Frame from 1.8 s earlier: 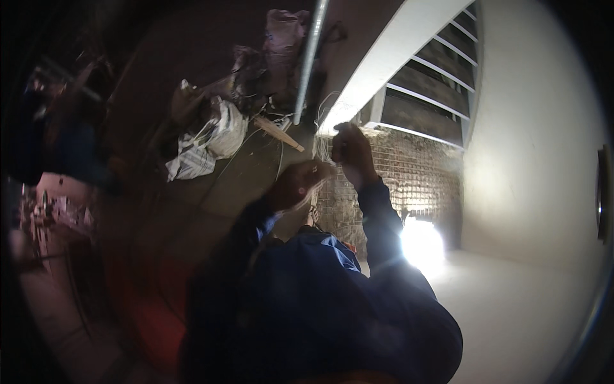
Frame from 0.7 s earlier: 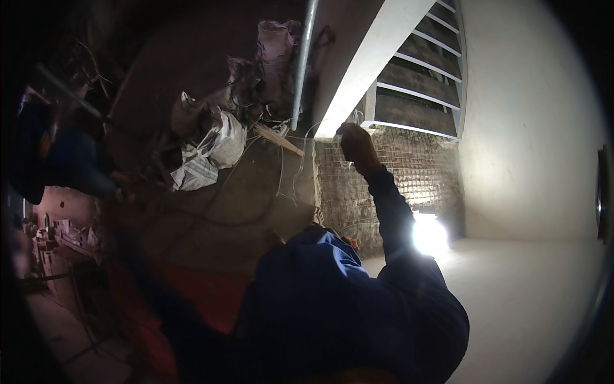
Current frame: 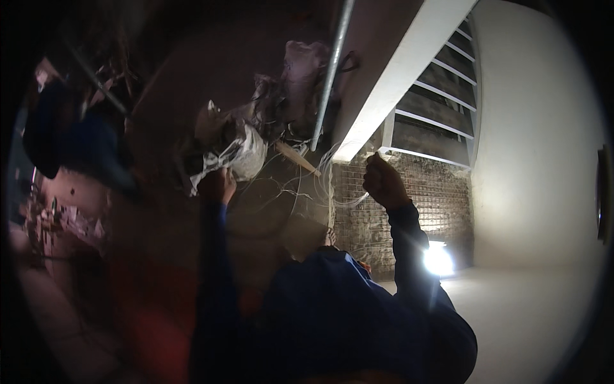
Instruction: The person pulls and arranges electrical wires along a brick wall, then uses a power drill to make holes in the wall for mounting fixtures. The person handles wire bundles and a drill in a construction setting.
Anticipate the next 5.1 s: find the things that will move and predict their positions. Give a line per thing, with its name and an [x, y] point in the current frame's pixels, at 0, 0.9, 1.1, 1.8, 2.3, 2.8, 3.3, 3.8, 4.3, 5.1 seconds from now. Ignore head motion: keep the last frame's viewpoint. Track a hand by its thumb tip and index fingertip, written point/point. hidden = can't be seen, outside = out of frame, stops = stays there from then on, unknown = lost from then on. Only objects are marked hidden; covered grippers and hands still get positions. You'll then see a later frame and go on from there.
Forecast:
thin white string: [326, 187] [363, 190] [349, 170] [323, 171] [354, 135] [343, 140] [328, 171] [303, 160] [337, 119] [291, 176]
left hand: [234, 177]/[229, 174] [153, 189]/[148, 184] [277, 185]/[276, 169] [224, 150]/[221, 144] [171, 199]/[159, 191] [353, 181]/[351, 174] [229, 171]/[226, 167] [181, 211]/[171, 208] [311, 172]/[302, 153] [259, 176]/[262, 182]
right hand: [368, 161]/[364, 164] [387, 156]/[377, 160] [382, 149]/[375, 146] [360, 159]/[355, 166] [388, 142]/[380, 134] [362, 145]/[366, 135] [365, 144]/[364, 154] [372, 130]/[372, 124] [389, 123]/[377, 115] [317, 165]/[314, 149]

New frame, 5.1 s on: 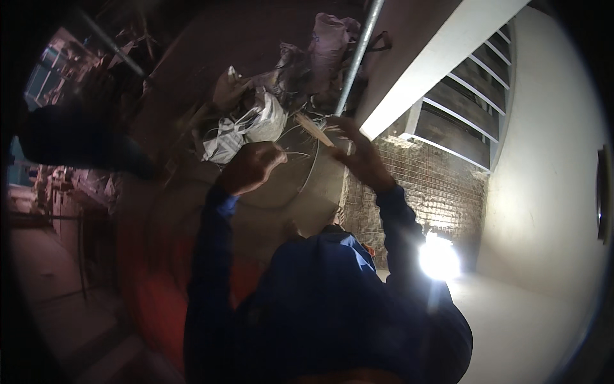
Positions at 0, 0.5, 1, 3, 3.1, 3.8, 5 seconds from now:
thin white string: [302, 154] [327, 159] [402, 165] hidden hidden hidden hidden
left hand: [269, 150]/[272, 157] [100, 170]/[103, 169] [75, 215]/[75, 216] [287, 276]/[288, 276] [288, 278]/[288, 277] [254, 264]/[249, 259] [249, 273]/[249, 273]
right hand: [331, 146]/[330, 128] [401, 157]/[403, 158] [454, 158]/[457, 164] outside outside unknown

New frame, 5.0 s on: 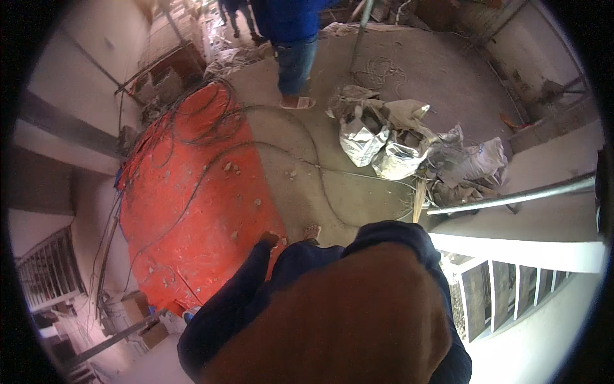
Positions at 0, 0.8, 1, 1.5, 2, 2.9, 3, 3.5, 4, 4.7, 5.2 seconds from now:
left hand: [281, 241]/[279, 241] [288, 222]/[287, 223] [311, 204]/[310, 205] [389, 226]/[386, 224] [385, 224]/[383, 221] [396, 207]/[392, 208] [395, 210]/[391, 211] [418, 215]/[415, 214] [353, 231]/[355, 227] [360, 214]/[362, 207] [365, 205]/[363, 202]
right hand: outside [391, 281]/[389, 285] [385, 307]/[383, 308] [381, 318]/[377, 317] [398, 324]/[394, 323] [389, 311]/[387, 313] [382, 313]/[380, 314] [393, 315]/[389, 315] [397, 311]/[393, 311] [415, 296]/[411, 297] [437, 271]/[433, 273]

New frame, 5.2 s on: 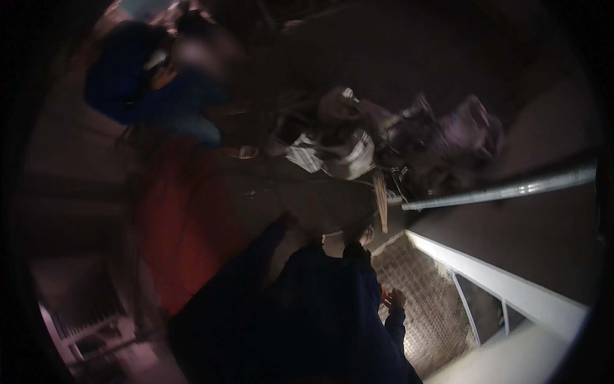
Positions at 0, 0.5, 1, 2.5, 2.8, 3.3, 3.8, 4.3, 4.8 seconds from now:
spool of white string: hidden [132, 82] [132, 82] [286, 158] [281, 322] outside outside [366, 383] [359, 361]
left hand: [297, 221]/[298, 217] [218, 148]/[218, 146] [156, 99]/[153, 95] [287, 179]/[291, 171] [354, 204]/[355, 199] [386, 288]/[386, 288] [401, 260]/[403, 258] [370, 255]/[369, 254] [350, 281]/[354, 277]
right hand: [394, 287]/[393, 288] [407, 225]/[408, 224] [349, 190]/[354, 187] [339, 167]/[363, 147] [343, 253]/[360, 229] [375, 324]/[390, 307] [397, 299]/[419, 291] [361, 303]/[415, 290] [354, 295]/[394, 298]

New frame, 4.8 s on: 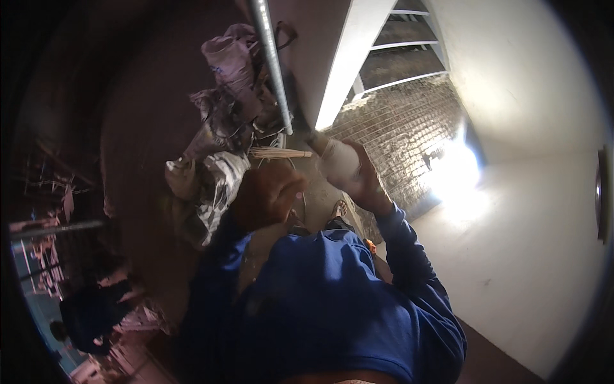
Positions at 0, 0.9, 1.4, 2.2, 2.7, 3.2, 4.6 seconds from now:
spool of white string: [341, 163] [430, 141] [418, 171] [408, 175] [445, 161] [440, 171] [439, 154]
left hand: [301, 183]/[297, 179] [388, 161]/[387, 160] [401, 150]/[395, 150] [392, 158]/[390, 156] [384, 177]/[383, 176] [417, 164]/[411, 164] [414, 189]/[422, 182]
right hand: [326, 182]/[340, 142] [411, 161]/[407, 136] [410, 182]/[404, 157] [394, 188]/[400, 155] [434, 159]/[423, 142] [411, 172]/[429, 146] [437, 137]/[410, 140]

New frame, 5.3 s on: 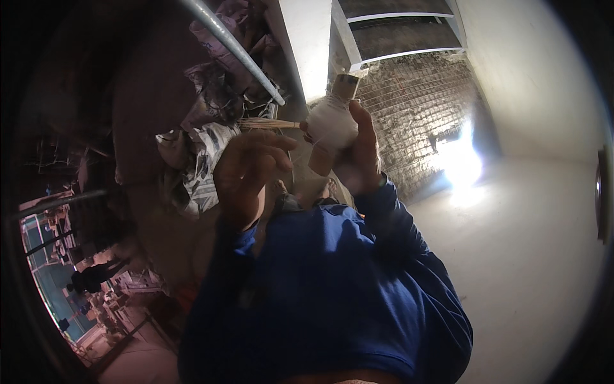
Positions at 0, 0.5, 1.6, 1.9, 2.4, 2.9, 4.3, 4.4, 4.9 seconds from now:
spool of white string: [332, 124] [335, 124] [349, 139] [344, 143] [343, 141] [334, 143] [332, 166] [333, 167] [336, 153]
left hand: [265, 155]/[266, 130] [280, 153]/[281, 149] [296, 188]/[297, 187] [303, 179]/[304, 177] [305, 173]/[308, 168] [296, 176]/[299, 170] [342, 124]/[347, 123] [345, 122]/[351, 122] [320, 160]/[310, 134]
right hand: [358, 103]/[320, 107] [362, 108]/[333, 99] [392, 125]/[336, 107] [383, 124]/[331, 110] [377, 122]/[329, 110] [369, 122]/[319, 113] [347, 145]/[326, 145] [347, 146]/[326, 147] [351, 139]/[331, 136]

